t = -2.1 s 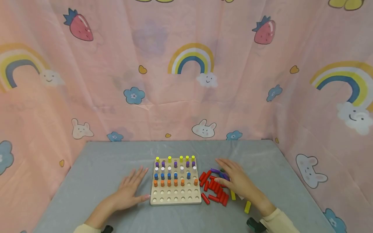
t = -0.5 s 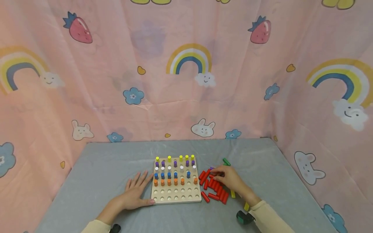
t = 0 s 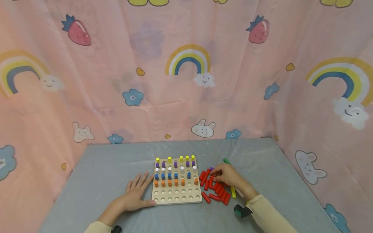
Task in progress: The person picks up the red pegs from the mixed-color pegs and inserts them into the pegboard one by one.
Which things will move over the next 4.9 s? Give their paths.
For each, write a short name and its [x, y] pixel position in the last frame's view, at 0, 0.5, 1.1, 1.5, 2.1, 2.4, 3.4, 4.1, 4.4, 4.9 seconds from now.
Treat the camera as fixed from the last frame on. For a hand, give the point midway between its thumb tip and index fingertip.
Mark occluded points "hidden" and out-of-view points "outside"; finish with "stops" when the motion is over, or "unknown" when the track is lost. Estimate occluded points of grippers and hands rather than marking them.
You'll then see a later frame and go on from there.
red peg: [213, 177] [213, 177] [212, 174] [208, 175] [201, 178] [197, 179] [183, 185] [173, 187] [169, 187] [163, 188]
right hand: [216, 176] [217, 176] [216, 174] [213, 174] [205, 178] [201, 180] [187, 186] [177, 187] [173, 187] [167, 187]

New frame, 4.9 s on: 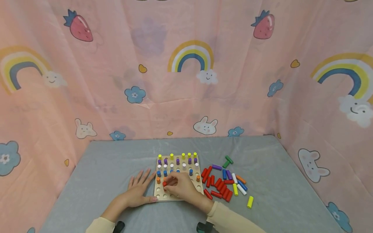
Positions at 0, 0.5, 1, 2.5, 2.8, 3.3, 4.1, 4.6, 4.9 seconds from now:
red peg: [165, 184] [160, 185] stops
right hand: [169, 184] [164, 184] [162, 185] [165, 178] [168, 178] [178, 176] [206, 165] [212, 166] [212, 167]

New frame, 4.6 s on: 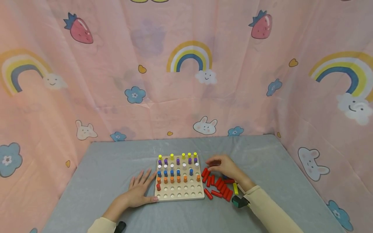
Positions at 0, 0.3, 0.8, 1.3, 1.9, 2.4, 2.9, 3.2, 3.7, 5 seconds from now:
red peg: [209, 171] [209, 171] [209, 169] [210, 169] [210, 169] [209, 168] [209, 166] [207, 168] [204, 169] [185, 177]
right hand: [212, 165] [212, 167] [212, 169] [213, 170] [211, 171] [212, 169] [211, 166] [210, 168] [206, 170] [188, 178]

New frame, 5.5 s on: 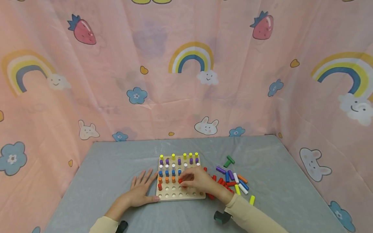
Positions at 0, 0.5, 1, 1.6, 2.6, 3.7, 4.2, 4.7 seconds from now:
red peg: [181, 180] [176, 181] [172, 182] [168, 183] [167, 186] stops
right hand: [185, 181] [180, 181] [176, 181] [172, 183] [171, 185] [177, 180] [188, 176] [200, 170]

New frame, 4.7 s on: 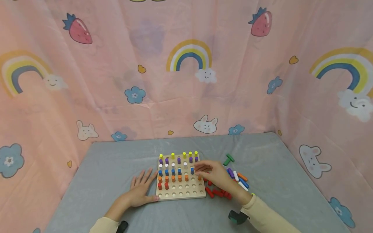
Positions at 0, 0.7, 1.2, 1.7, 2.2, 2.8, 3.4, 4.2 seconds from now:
right hand: [199, 169] [207, 165] [207, 168] stops

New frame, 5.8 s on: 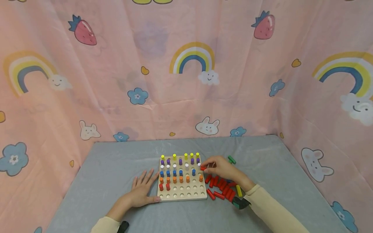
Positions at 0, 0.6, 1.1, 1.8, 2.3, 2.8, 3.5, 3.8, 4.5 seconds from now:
red peg: [204, 168] [197, 172] [192, 175] [186, 179] [183, 182] [181, 183] [177, 184] stops
right hand: [207, 168] [201, 172] [196, 176] [190, 180] [187, 183] [185, 183] [180, 185] stops

